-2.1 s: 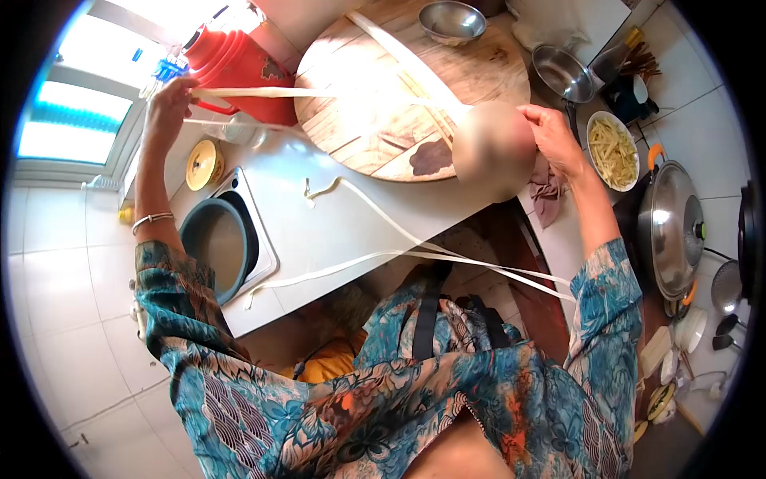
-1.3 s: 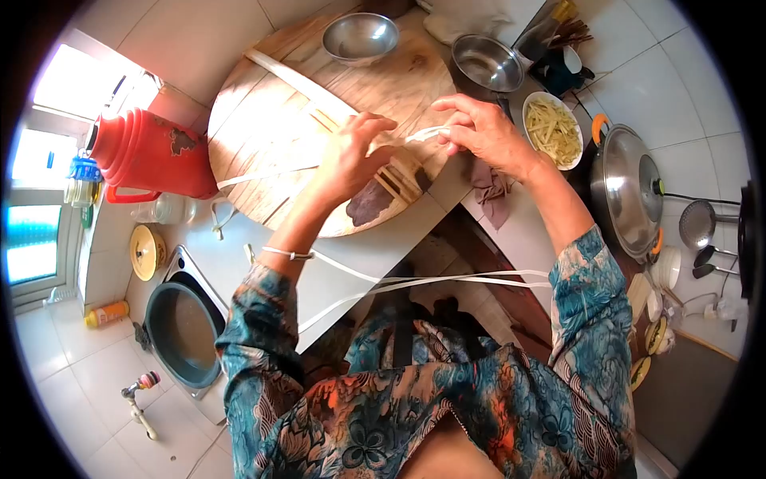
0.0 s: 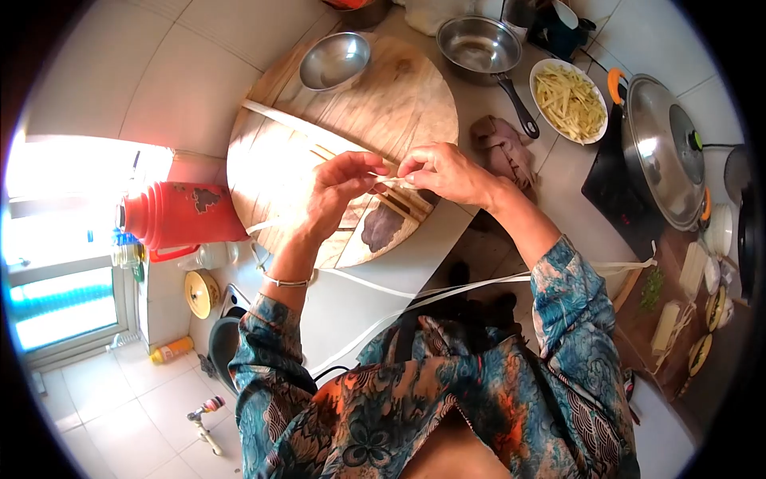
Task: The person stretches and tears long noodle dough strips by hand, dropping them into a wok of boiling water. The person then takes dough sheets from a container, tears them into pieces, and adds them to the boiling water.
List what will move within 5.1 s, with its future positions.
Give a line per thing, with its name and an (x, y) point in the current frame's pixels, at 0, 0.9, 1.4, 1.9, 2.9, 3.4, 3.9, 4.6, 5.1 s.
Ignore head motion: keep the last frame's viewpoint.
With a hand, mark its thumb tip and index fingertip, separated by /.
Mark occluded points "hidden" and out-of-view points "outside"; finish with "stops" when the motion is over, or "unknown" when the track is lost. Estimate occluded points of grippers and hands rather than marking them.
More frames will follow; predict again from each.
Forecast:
long noodle dough strip: (385, 180) (418, 167) (426, 168) (427, 169) (435, 172) (441, 171) (432, 160) (432, 152) (433, 153)
left hand: (368, 178)/(378, 162) (401, 172)/(409, 161) (406, 173)/(419, 170) (417, 165)/(418, 175) (418, 168)/(424, 179) (428, 172)/(432, 182) (418, 156)/(422, 162) (417, 150)/(424, 151) (420, 152)/(423, 155)
right hand: (412, 181)/(402, 176) (428, 153)/(418, 148) (436, 152)/(427, 145) (434, 161)/(421, 147) (452, 166)/(443, 157) (445, 168)/(441, 158) (440, 150)/(435, 155) (437, 152)/(432, 155) (456, 141)/(447, 150)

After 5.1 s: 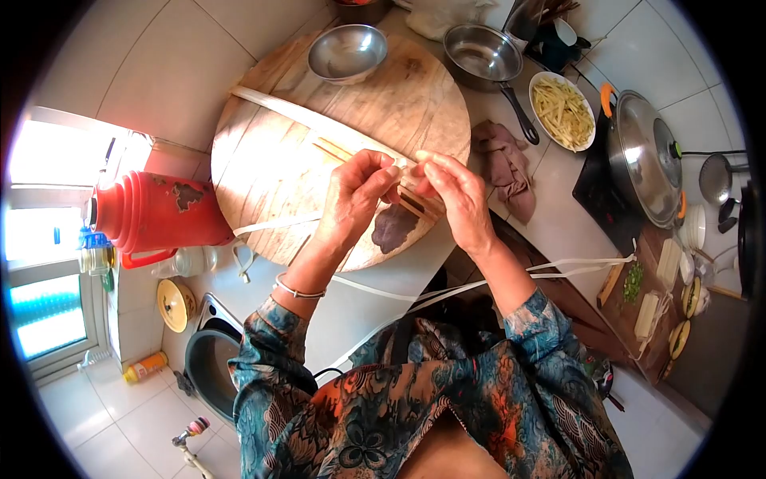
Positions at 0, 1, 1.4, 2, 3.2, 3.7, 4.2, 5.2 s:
long noodle dough strip: (402, 166) (423, 169) (425, 168) (436, 172) (382, 187) stops
steel wok lid with green knob: (649, 158) (649, 158) (649, 158) (649, 158) (649, 158) (649, 158) (665, 146) (259, 106)
left hand: (394, 169)/(395, 170) (424, 183)/(422, 176) (422, 186)/(418, 176) (430, 181)/(432, 185) (445, 121)/(441, 114) (678, 151)/(683, 138) (691, 129)/(688, 120) (254, 190)/(261, 160)
right hand: (432, 163)/(419, 168) (437, 156)/(434, 159) (438, 158)/(436, 155) (456, 150)/(447, 145) (546, 168)/(541, 154) (593, 296)/(592, 288) (614, 312)/(611, 304) (493, 270)/(486, 264)

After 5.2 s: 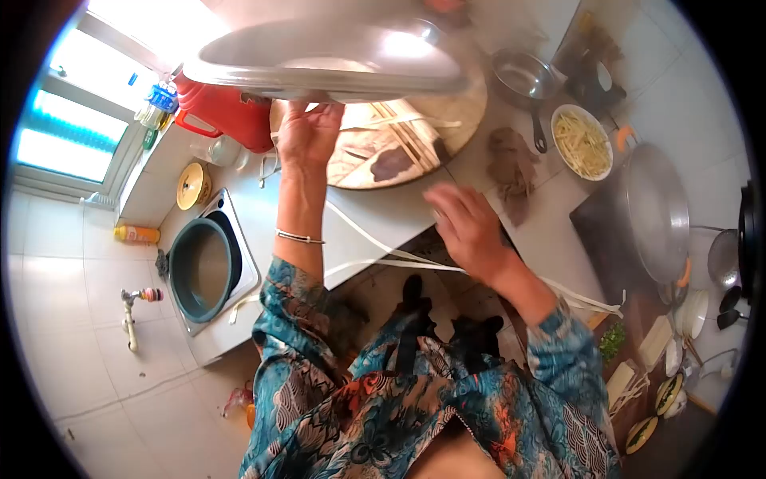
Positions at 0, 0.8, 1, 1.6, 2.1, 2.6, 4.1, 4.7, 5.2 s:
long noodle dough strip: (377, 123) (286, 183) (263, 168) (342, 257) (428, 289) (445, 271) (668, 204) hidden hidden
pair of long noodle dough strips: (419, 262) (419, 262) (419, 262) (439, 272) (432, 292) (434, 249) (645, 193) (609, 218) (609, 218)
steel wok lid with green knob: (326, 62) (299, 86) (272, 192) stops
bunch of torn noodle pieces: (634, 393) (634, 393) (634, 393) (634, 393) (634, 393) (634, 393) (634, 393) (634, 393) (657, 360)
left hand: (298, 88)/(311, 74) (274, 114)/(290, 108) (282, 168)/(297, 165) (377, 285)/(380, 274) (403, 275)/(411, 260) (356, 242)/(353, 236) (717, 155)/(715, 159) (643, 196)/(653, 197) (683, 321)/(687, 320)
right hand: (444, 216)/(434, 196) (309, 170)/(309, 168) (289, 161)/(286, 163) (457, 279)/(453, 256) (472, 325)/(471, 319) (539, 291)/(537, 286) (691, 186)/(688, 174) (674, 356)/(673, 353) (638, 373)/(648, 366)

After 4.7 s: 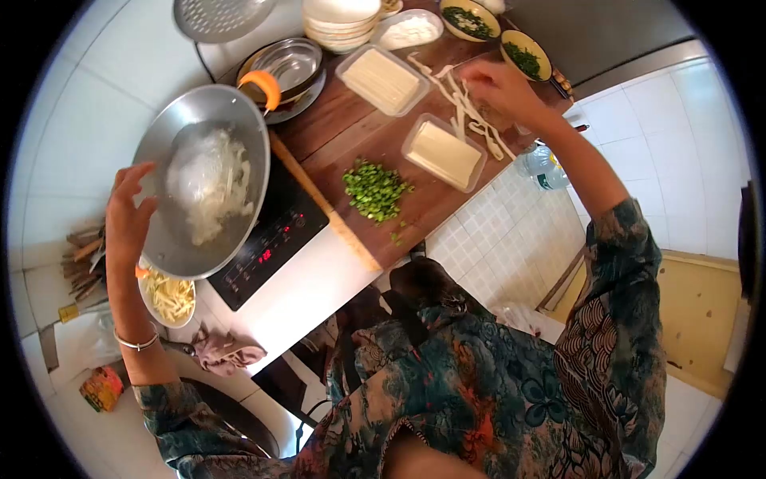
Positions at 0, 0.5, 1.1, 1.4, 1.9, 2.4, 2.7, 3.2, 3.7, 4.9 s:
bunch of torn noodle pieces: (467, 108) (445, 91) (487, 103) (466, 15) (178, 143) hidden hidden hidden hidden hidden
flat dough strip: hidden hidden hidden hidden hidden hidden (452, 156) (463, 155) (508, 169) (423, 171)
left hand: (146, 196)/(150, 161) (378, 109)/(385, 88) (354, 165)/(358, 150) (329, 228)/(332, 213) (296, 320)/(298, 308) (367, 280)/(368, 271) (432, 201)/(418, 177) (436, 183)/(417, 159) (443, 171)/(426, 151) (408, 231)/(403, 220)
right hand: (464, 89)/(459, 83) (462, 126)/(463, 102) (506, 94)/(498, 89) outside (155, 156)/(144, 142) (448, 144)/(439, 136) (442, 143)/(431, 134) (453, 143)/(449, 139) (518, 164)/(514, 158) (452, 105)/(423, 106)

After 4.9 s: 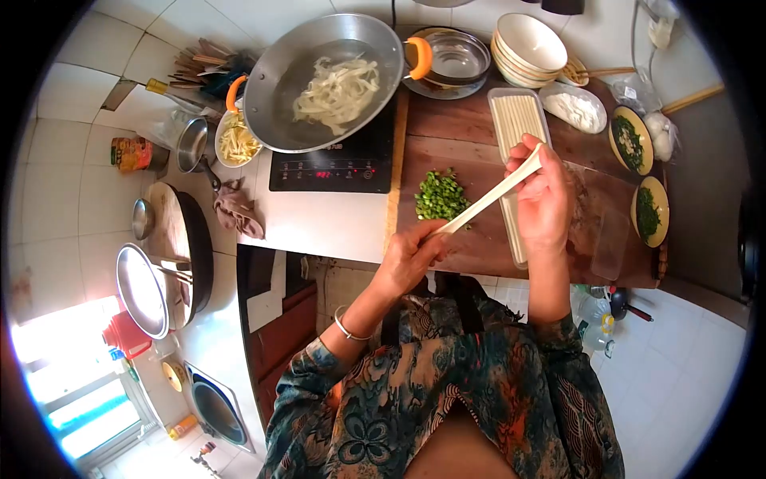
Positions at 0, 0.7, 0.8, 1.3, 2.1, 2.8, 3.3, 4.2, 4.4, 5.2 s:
flat dough strip: (491, 194) (395, 164) (381, 164) (338, 170) (327, 160) (341, 138) (324, 117) (311, 196) (312, 194) (303, 204)
left hand: (444, 236)/(448, 227) (338, 229)/(338, 228) (325, 227)/(323, 228) (313, 221)/(306, 197) (324, 161)/(334, 164) (321, 200)/(330, 204) (308, 216)/(318, 222) (299, 241)/(305, 240) (294, 264)/(294, 262) (259, 318)/(261, 323)
right hand: (548, 153)/(524, 140) (477, 90)/(462, 82) (458, 85)/(450, 74) (372, 107)/(365, 103) (338, 141)/(330, 149) (361, 62)/(351, 67) (344, 5)/outside (308, 142)/(308, 142) (321, 106)/(324, 106) (360, 63)/(362, 63)

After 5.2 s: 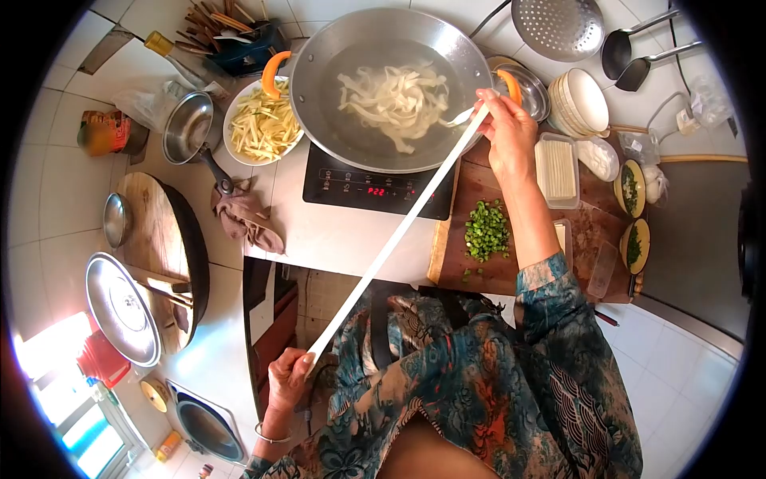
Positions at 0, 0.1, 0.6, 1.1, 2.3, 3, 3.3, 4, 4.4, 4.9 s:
flat dough strip: (399, 234) (399, 232) (428, 188) (438, 174) (397, 248) (435, 208) (421, 174) (413, 257) (424, 254) (439, 245)
left hand: (310, 355)/(307, 358) (308, 356)/(304, 358) (428, 217)/(425, 189) (400, 255)/(404, 264) (397, 260)/(407, 261) (401, 286)/(405, 282) (383, 252)/(392, 252) (407, 278)/(411, 254) (402, 299)/(402, 293) (383, 314)/(389, 300)
right hand: (486, 93)/(480, 91) (491, 90)/(484, 89) (432, 175)/(423, 166) (477, 91)/(467, 91) (397, 253)/(389, 248) (463, 133)/(452, 126) (459, 87)/(455, 97) (436, 241)/(414, 262) (441, 212)/(423, 213) (487, 167)/(467, 167)

